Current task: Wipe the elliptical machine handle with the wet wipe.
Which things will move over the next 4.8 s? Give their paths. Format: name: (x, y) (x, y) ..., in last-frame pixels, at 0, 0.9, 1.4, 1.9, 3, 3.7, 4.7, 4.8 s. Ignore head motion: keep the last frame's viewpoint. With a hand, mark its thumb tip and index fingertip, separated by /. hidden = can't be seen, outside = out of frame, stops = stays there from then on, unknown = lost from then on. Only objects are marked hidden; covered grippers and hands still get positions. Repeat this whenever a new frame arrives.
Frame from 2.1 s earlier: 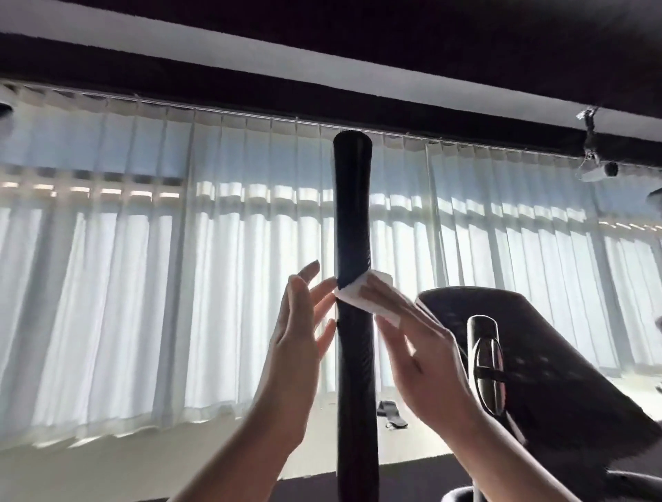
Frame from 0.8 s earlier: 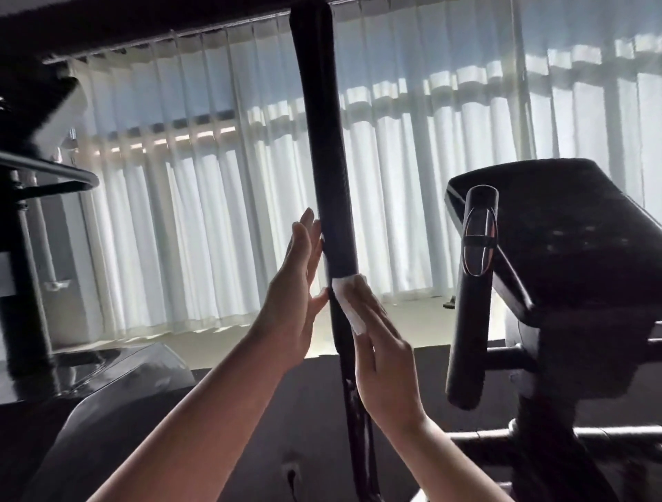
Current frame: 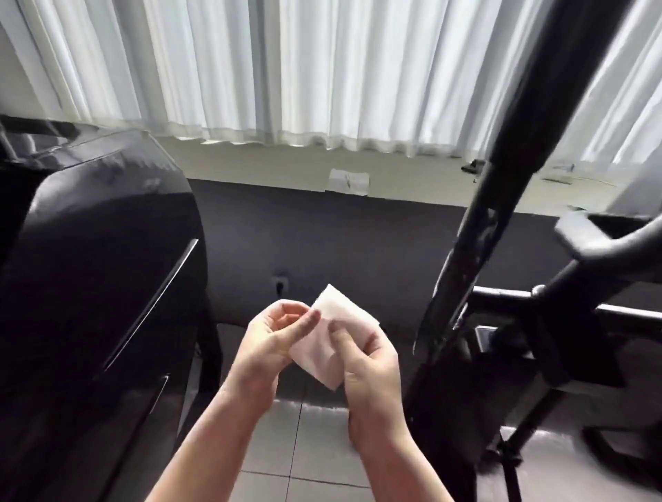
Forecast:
white wet wipe: (331, 333) (375, 251) (445, 209) (434, 190) outside hidden hidden hidden
left hand: (329, 319)/(320, 321) (366, 254)/(390, 241) (418, 196)/(445, 180) (419, 205)/(458, 171) outside outside outside outside
right hand: (329, 320)/(325, 318) (372, 250)/(370, 241) (464, 224)/(472, 222) (441, 186)/(445, 181) unknown

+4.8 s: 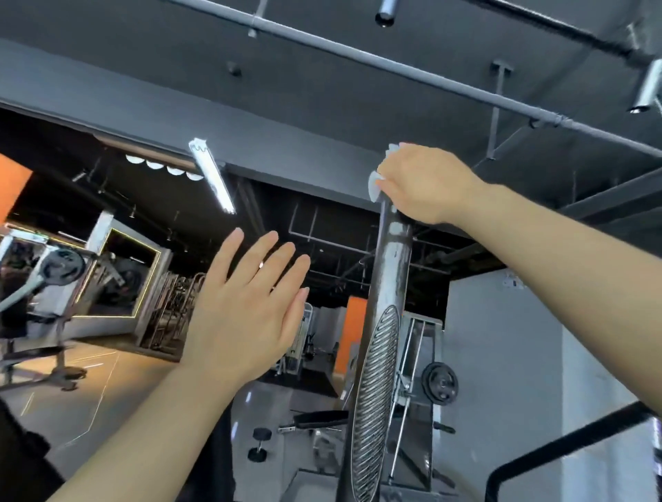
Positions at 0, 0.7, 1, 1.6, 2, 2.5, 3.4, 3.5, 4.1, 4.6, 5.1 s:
white wet wipe: (380, 172) (384, 172) (360, 282) (363, 326) (335, 459) outside (380, 489) outside (399, 289) (430, 171) (412, 223)
left hand: (296, 282)/(292, 258) (301, 285)/(294, 263) (297, 288)/(291, 266) (277, 386)/(274, 346) (239, 494)/(248, 443) (241, 497)/(243, 449) (370, 500)/(369, 443) (365, 498)/(364, 434) (383, 349)/(422, 303) (368, 339)/(394, 333) (370, 338)/(416, 335)
right hand: (381, 174)/(379, 195) (381, 185)/(388, 198) (356, 305)/(372, 319) (371, 358)/(365, 355) (369, 484)/(355, 495) outside outside/(379, 463) outside (397, 315)/(397, 276) (436, 176)/(430, 163) (417, 247)/(416, 215)

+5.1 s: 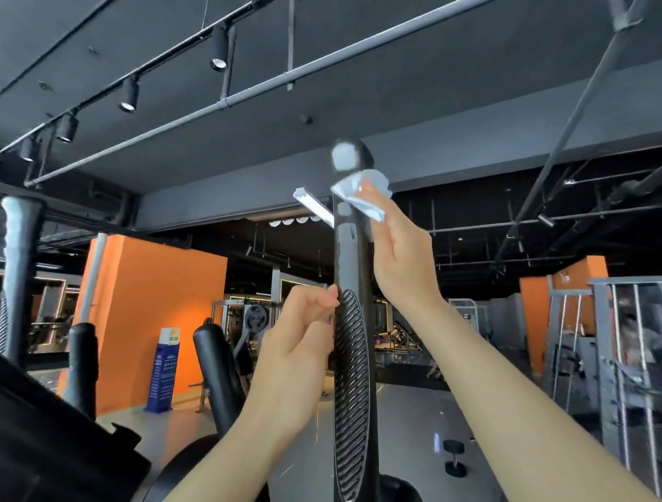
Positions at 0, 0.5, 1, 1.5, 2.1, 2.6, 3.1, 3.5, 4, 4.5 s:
white wet wipe: (361, 194) (299, 122) (299, 268) (307, 404) outside outside hidden hidden hidden hidden
left hand: (317, 327)/(346, 314) (249, 336)/(249, 304) (249, 401)/(245, 357) outside/(218, 440) outside outside unknown
right hand: (379, 215)/(364, 183) (323, 138)/(304, 138) (296, 294)/(328, 303) (334, 386)/(328, 407) outside outside unknown

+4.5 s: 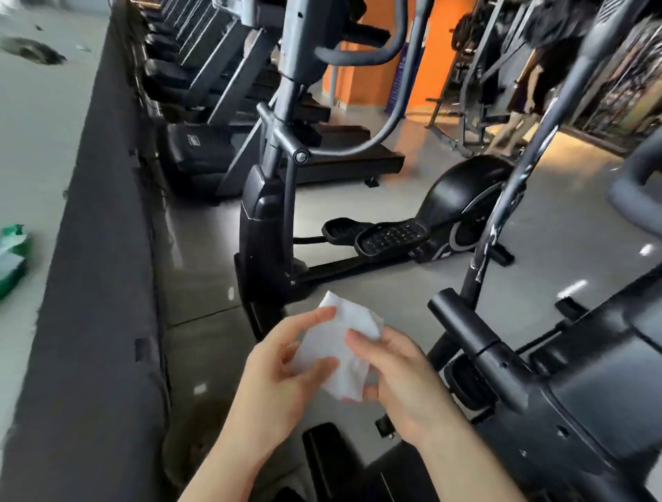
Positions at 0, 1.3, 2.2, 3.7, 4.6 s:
white wet wipe: (338, 344) outside outside outside (652, 115)
left hand: (335, 360)/(341, 311) (632, 1)/outside (646, 4)/outside (631, 38)/outside (629, 45)/outside
right hand: (346, 335)/(334, 327) outside outside outside (647, 134)/(657, 108)

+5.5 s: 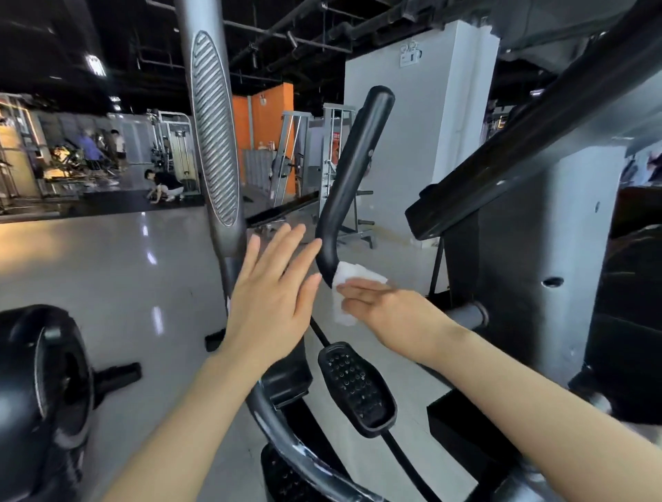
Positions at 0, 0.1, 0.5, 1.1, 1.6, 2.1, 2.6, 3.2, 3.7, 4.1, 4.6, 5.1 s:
white wet wipe: (355, 287) (382, 311) (468, 326) (394, 299) (462, 334) (424, 340) (447, 343) (307, 204) (335, 291) (445, 332) (469, 460) outside
left hand: (314, 269)/(314, 239) (335, 285)/(338, 257) (381, 323)/(379, 295) (362, 304)/(376, 271) (364, 314)/(368, 291) (367, 313)/(367, 290) (366, 315)/(371, 287) (255, 274)/(257, 232) (258, 282)/(255, 233) (335, 339)/(341, 294) (445, 450)/(450, 409) outside
right hand: (373, 310)/(339, 302) (408, 338)/(377, 339) (490, 358)/(460, 321) (397, 326)/(377, 309) (476, 365)/(459, 325) (422, 371)/(418, 335) (453, 362)/(454, 330) (318, 224)/(309, 218) (359, 303)/(347, 310) (479, 352)/(457, 358) (473, 417)/(441, 439) outside

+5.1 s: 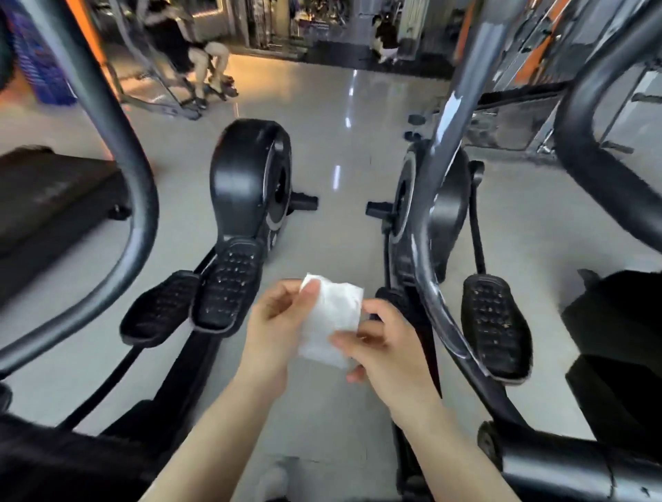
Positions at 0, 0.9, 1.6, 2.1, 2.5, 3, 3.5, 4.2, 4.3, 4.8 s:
white wet wipe: (330, 320) (318, 203) (375, 181) (455, 170) (514, 183) (545, 128) outside outside outside (607, 44)
left hand: (317, 282)/(318, 291) (320, 211)/(326, 188) (365, 185)/(390, 165) (457, 154)/(467, 155) (500, 187)/(518, 174) (547, 147)/(562, 130) outside outside outside outside
right hand: (330, 339)/(343, 311) (321, 236)/(335, 221) (377, 185)/(374, 189) (461, 179)/(462, 179) (522, 178)/(517, 182) (545, 118)/(561, 132) outside outside outside (601, 36)/(626, 43)

